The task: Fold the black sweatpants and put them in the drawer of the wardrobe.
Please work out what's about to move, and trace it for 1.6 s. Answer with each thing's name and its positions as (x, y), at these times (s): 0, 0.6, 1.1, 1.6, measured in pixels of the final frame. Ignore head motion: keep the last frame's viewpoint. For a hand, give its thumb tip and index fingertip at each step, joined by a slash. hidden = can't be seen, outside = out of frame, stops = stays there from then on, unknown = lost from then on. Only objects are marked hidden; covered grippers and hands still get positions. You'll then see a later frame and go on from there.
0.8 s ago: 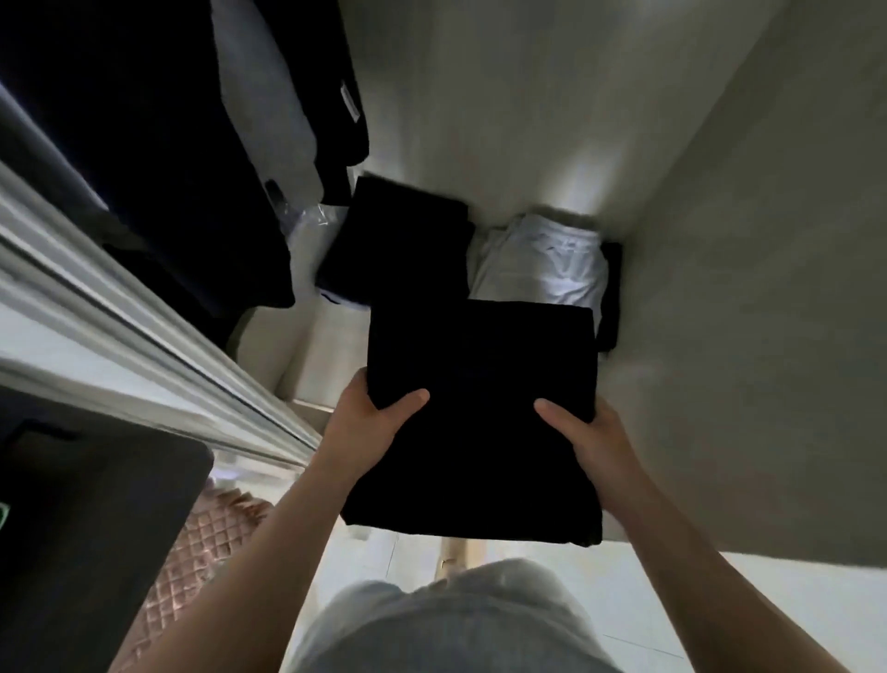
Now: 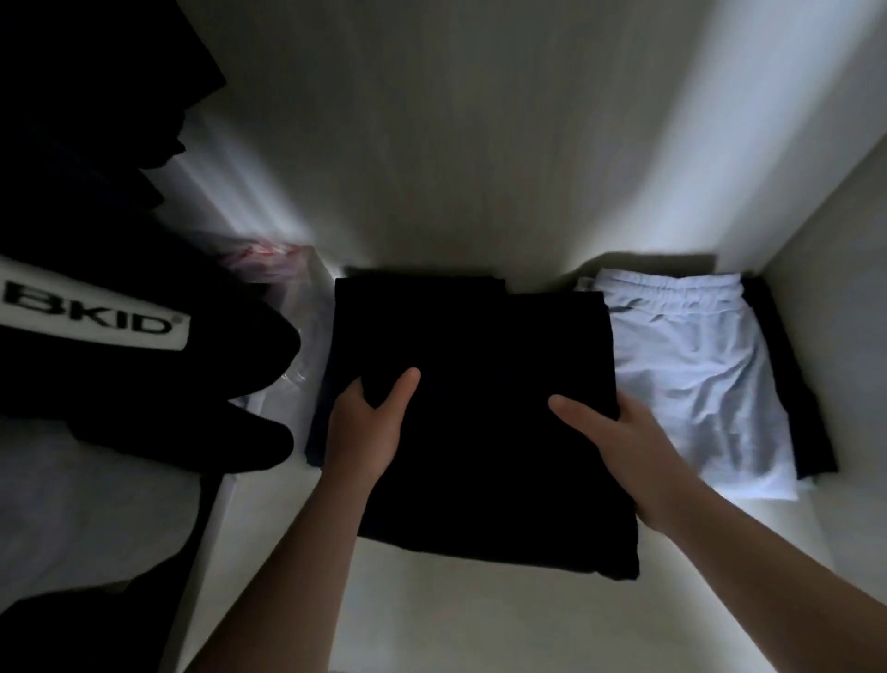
folded black sweatpants: (492, 427) (414, 359) stops
left hand: (414, 371)/(401, 368) (339, 312)/(305, 313) (398, 354)/(381, 317) (400, 348)/(381, 312)
right hand: (553, 401)/(551, 385) (459, 332)/(455, 321) (428, 379)/(435, 327) (424, 377)/(440, 318)

